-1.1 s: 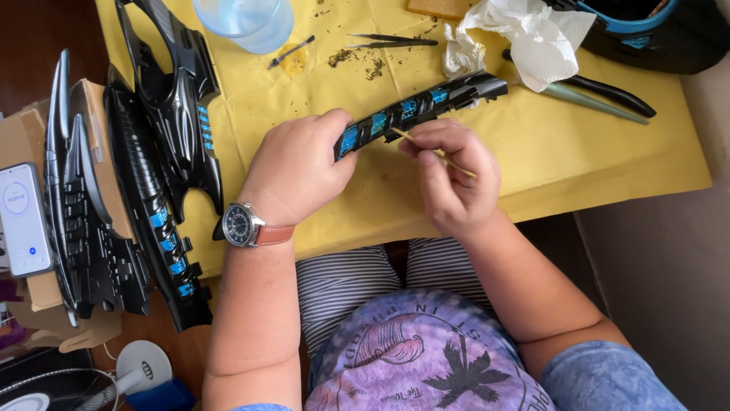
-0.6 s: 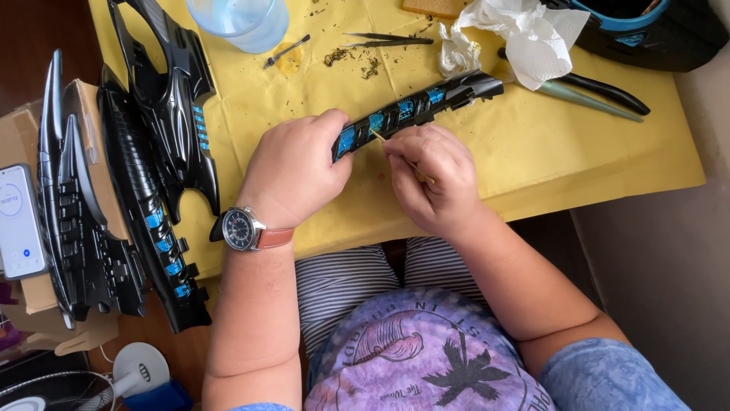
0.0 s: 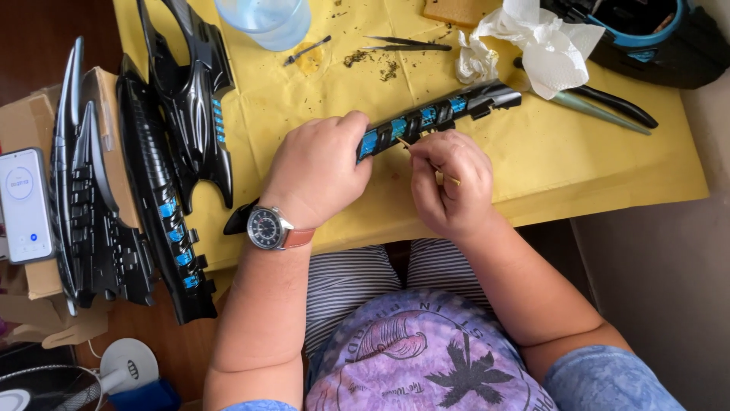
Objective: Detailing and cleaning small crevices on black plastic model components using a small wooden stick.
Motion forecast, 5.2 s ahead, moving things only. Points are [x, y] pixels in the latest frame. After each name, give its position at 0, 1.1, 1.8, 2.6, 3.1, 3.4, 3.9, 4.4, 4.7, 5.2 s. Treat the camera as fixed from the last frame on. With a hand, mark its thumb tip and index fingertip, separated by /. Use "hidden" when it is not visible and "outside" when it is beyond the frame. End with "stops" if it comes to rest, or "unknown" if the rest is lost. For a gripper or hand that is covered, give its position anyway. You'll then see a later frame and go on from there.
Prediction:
long black model part with blue accents: [376, 139] [373, 146] [372, 147] [371, 150] [370, 170] [347, 171] [315, 187] stops
small wooden stick: [430, 161] [441, 161] [437, 166] [416, 177] [357, 72] [329, 22] outside outside outside outside
left hand: [375, 151]/[357, 145] [372, 154]/[360, 145] [372, 154]/[360, 147] [369, 162]/[361, 149] [381, 186]/[362, 158] [333, 170]/[337, 138] [316, 182]/[324, 164] stops
right hand: [423, 150]/[410, 149] [439, 150]/[423, 159] [439, 151]/[421, 159] [407, 198]/[380, 187] [369, 117]/[344, 106] outside outside outside outside outside

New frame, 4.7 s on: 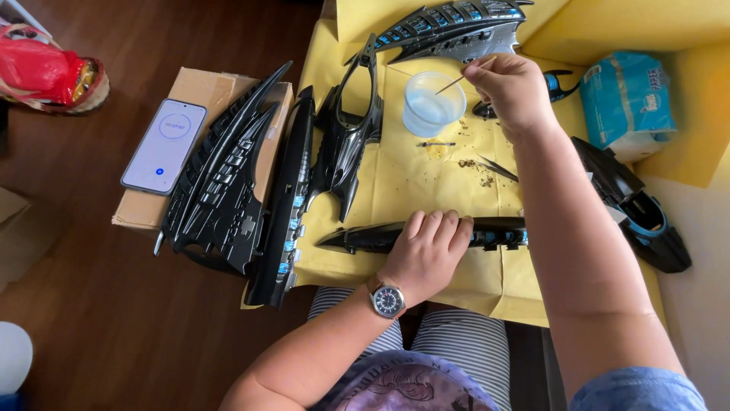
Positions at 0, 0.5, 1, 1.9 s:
long black model part with blue accents: [454, 233] [455, 232] [457, 233] [475, 230]
small wooden stick: [460, 79] [476, 78] [496, 140] [533, 250]
left hand: [455, 235]/[468, 221] [457, 233]/[469, 221] [488, 249]/[475, 219] [492, 246]/[483, 214]
right hand: [465, 73]/[476, 85] [485, 70]/[484, 77] [579, 192]/[582, 195] [534, 250]/[527, 245]

